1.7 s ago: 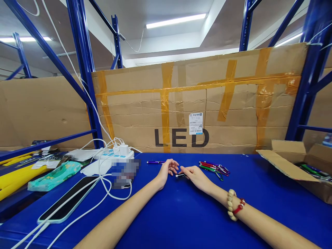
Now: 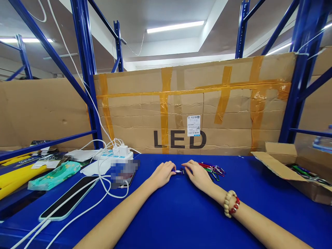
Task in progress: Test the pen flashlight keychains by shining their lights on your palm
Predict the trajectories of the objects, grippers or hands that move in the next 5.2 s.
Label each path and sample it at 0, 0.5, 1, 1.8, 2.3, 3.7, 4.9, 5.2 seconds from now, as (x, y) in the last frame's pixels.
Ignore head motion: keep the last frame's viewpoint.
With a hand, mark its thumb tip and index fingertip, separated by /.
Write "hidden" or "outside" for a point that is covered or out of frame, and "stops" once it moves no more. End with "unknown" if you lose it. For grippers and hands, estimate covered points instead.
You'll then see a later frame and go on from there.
blue pen flashlight keychain: (175, 172) (177, 170) (178, 167) (183, 169) stops
left hand: (176, 171)/(176, 172) (179, 171)/(178, 169) (177, 169)/(178, 168) (169, 159)/(172, 160) (171, 157)/(178, 164) stops
right hand: (187, 167)/(183, 166) (180, 170)/(177, 170) (180, 169)/(176, 168) (180, 167)/(178, 170) (179, 168)/(178, 171) (177, 171)/(176, 171) stops

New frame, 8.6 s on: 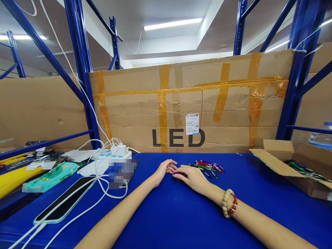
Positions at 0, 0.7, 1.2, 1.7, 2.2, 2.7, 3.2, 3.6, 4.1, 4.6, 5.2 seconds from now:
right hand: (174, 175)/(173, 176) (177, 168)/(177, 171) (177, 168)/(176, 171) (175, 171)/(174, 171) (175, 171)/(175, 172) (175, 171)/(174, 170) (176, 172)/(173, 170) (176, 171)/(172, 170) (175, 173)/(174, 172) (175, 173)/(175, 171) (178, 170)/(173, 165)

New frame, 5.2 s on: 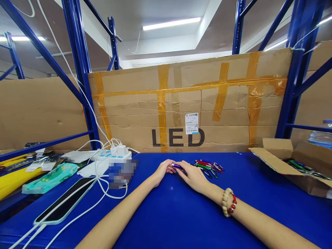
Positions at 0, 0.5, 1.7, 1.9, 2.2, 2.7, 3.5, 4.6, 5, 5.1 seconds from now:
right hand: (178, 169)/(173, 165) (174, 173)/(173, 171) (174, 175)/(174, 171) (174, 176)/(174, 171) (175, 176)/(174, 173) (175, 174)/(174, 170) (176, 172)/(172, 168) (176, 174)/(170, 170) (174, 175)/(172, 173) (174, 175)/(172, 173)

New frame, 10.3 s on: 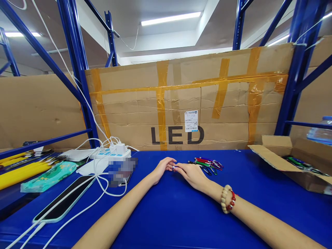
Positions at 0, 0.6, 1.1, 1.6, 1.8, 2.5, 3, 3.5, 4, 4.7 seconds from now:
blue pen flashlight keychain: (177, 169) (178, 169) (178, 170) (178, 170) (178, 170) (183, 169) (189, 166) (178, 166) (177, 166) (182, 175)
blue end cap with carabiner clip: hidden hidden hidden hidden hidden hidden hidden hidden (228, 183) (217, 180)
left hand: (173, 159)/(176, 162) (172, 159)/(176, 162) (172, 160)/(176, 162) (172, 159)/(176, 162) (172, 159)/(176, 162) (171, 158)/(174, 160) (165, 158)/(169, 158) (183, 169)/(184, 170) (182, 168)/(183, 167) (188, 175)/(187, 178)
right hand: (175, 167)/(173, 171) (173, 171)/(170, 169) (174, 168)/(172, 171) (174, 171)/(171, 169) (174, 172)/(171, 171) (183, 170)/(186, 169) (190, 165)/(190, 165) (182, 166)/(180, 160) (215, 171)/(216, 170) (221, 178)/(220, 179)

